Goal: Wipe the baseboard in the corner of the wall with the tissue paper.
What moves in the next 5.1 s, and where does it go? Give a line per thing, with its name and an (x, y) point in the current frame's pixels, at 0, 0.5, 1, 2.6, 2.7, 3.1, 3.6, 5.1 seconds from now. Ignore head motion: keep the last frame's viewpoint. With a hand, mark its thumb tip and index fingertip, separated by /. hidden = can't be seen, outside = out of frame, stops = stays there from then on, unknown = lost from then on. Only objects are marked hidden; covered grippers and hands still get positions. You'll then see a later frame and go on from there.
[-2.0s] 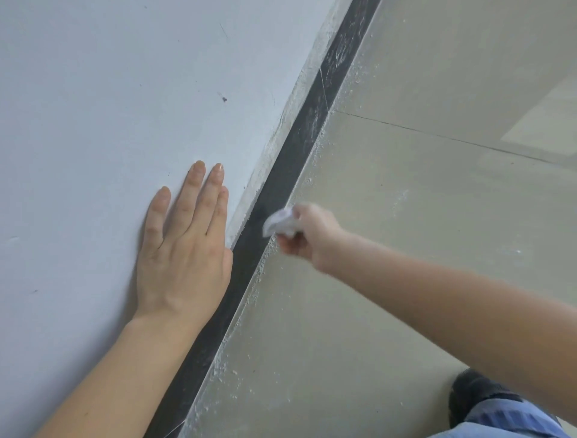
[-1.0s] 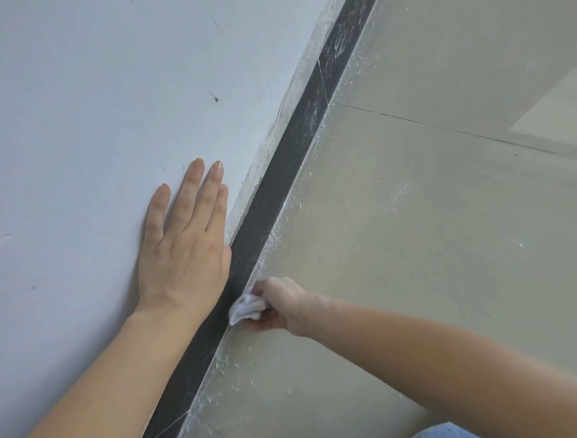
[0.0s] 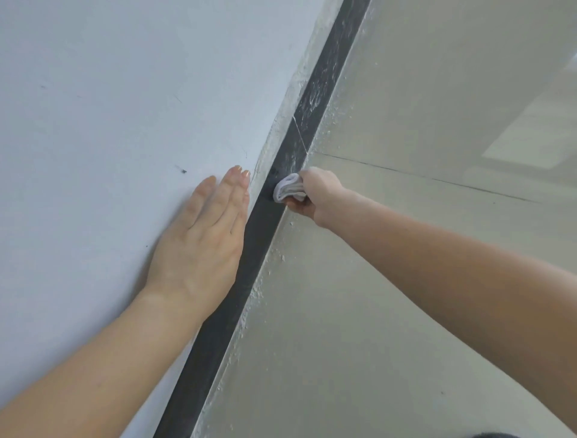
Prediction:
crumpled white tissue paper: (289, 187) (303, 151) (298, 142) (274, 249) (294, 219) (311, 15) (385, 51) (325, 89)
left hand: (228, 228)/(244, 177) (237, 192)/(235, 147) (238, 195)/(234, 156) (255, 177)/(268, 123) (260, 153)/(274, 102) (211, 21)/outside (312, 14)/outside (283, 39)/outside
right hand: (297, 184)/(291, 184) (304, 143)/(292, 155) (304, 165)/(286, 151) (282, 249)/(278, 243) (305, 218)/(298, 215) (319, 7)/(300, 12) (390, 44)/(389, 50) (333, 85)/(326, 88)

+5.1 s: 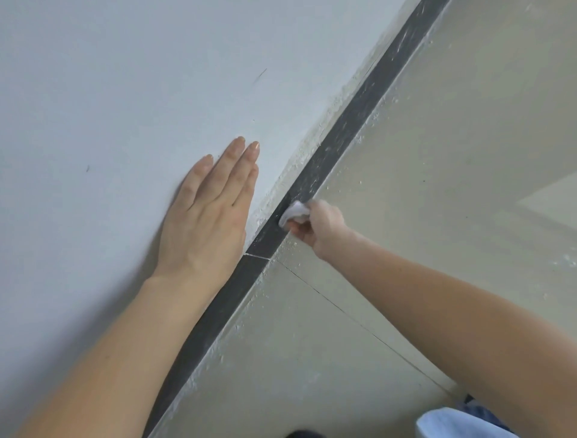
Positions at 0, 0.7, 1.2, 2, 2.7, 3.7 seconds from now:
crumpled white tissue paper: (294, 213) (290, 230) (244, 276) (288, 208) (297, 220) (373, 130)
left hand: (230, 211)/(248, 154) (225, 217)/(244, 163) (228, 215)/(243, 163) (232, 210)/(244, 160) (243, 207)/(251, 161) (239, 211)/(250, 165)
right hand: (304, 209)/(295, 213) (297, 223)/(299, 219) (254, 267)/(242, 279) (300, 196)/(301, 199) (301, 218)/(299, 215) (380, 134)/(382, 127)

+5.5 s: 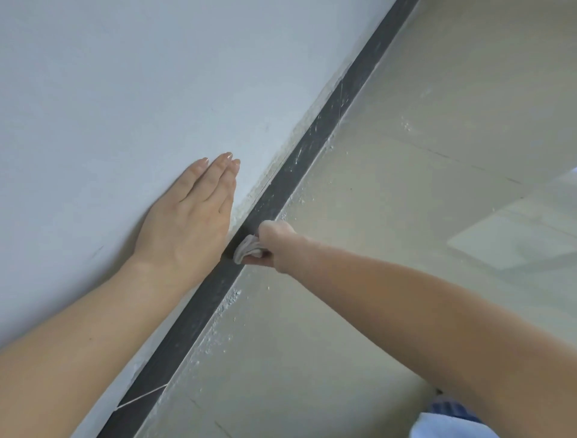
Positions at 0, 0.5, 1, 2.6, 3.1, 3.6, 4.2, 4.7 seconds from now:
crumpled white tissue paper: (248, 248) (248, 272) (324, 164) (326, 141) (307, 153) (297, 197) (370, 106) (330, 110)
left hand: (225, 217)/(239, 165) (243, 194)/(247, 151) (239, 192)/(248, 147) (252, 173)/(256, 137) (267, 149)/(276, 107) (289, 129)/(299, 88) (292, 125)/(295, 87) (283, 111)/(295, 73)
right hand: (257, 240)/(252, 240) (255, 264)/(253, 267) (329, 162)/(332, 159) (325, 143)/(321, 138) (318, 145)/(313, 149) (304, 185)/(297, 188) (375, 104)/(371, 103) (334, 110)/(334, 101)

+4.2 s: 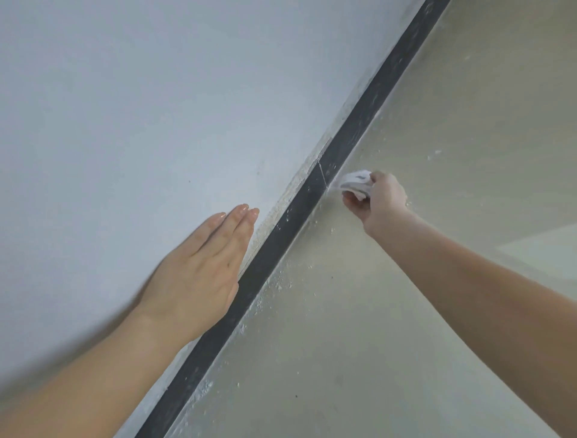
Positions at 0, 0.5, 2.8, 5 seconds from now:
crumpled white tissue paper: (357, 182) (299, 207) (354, 148) (394, 89)
left hand: (235, 261)/(243, 209) (222, 249)/(240, 198) (326, 130)/(340, 99) (324, 118)/(339, 70)
right hand: (363, 181)/(357, 179) (306, 204)/(302, 199) (362, 143)/(368, 139) (397, 86)/(399, 80)

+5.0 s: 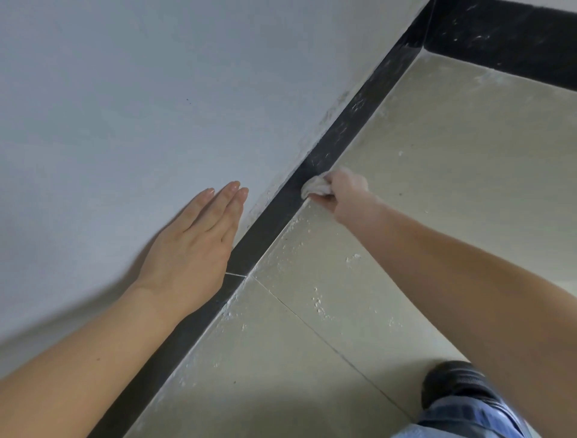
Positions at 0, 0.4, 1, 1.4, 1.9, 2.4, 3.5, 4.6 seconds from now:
crumpled white tissue paper: (316, 185) (272, 247) (284, 232) (322, 158) (281, 227) (323, 187) (304, 180) (395, 89)
left hand: (211, 239)/(231, 190) (235, 223)/(256, 172) (228, 216)/(247, 167) (229, 217)/(245, 165) (267, 187)/(267, 143) (263, 182)/(271, 140) (264, 182)/(269, 142) (343, 81)/(353, 33)
right hand: (321, 182)/(322, 177) (281, 243)/(273, 245) (289, 227)/(285, 227) (330, 153)/(330, 148) (284, 217)/(276, 221) (331, 182)/(329, 182) (307, 173)/(303, 178) (401, 84)/(387, 85)

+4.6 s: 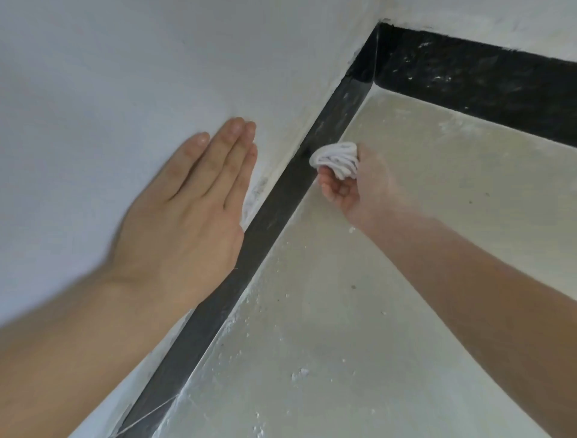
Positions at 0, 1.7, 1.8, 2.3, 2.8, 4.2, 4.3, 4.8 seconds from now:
crumpled white tissue paper: (335, 159) (317, 188) (309, 197) (345, 113) (325, 135) (345, 129) (365, 102) (359, 98)
left hand: (238, 198)/(244, 129) (271, 198)/(253, 125) (275, 194)/(257, 104) (260, 205)/(259, 135) (264, 201)/(251, 131) (314, 140)/(316, 53) (315, 141)/(319, 53) (310, 142)/(312, 63)
right hand: (344, 149)/(323, 158) (319, 175)/(319, 176) (307, 186)/(304, 188) (350, 110)/(337, 115) (325, 120)/(320, 125) (348, 122)/(345, 122) (380, 94)/(380, 99) (370, 81)/(359, 100)

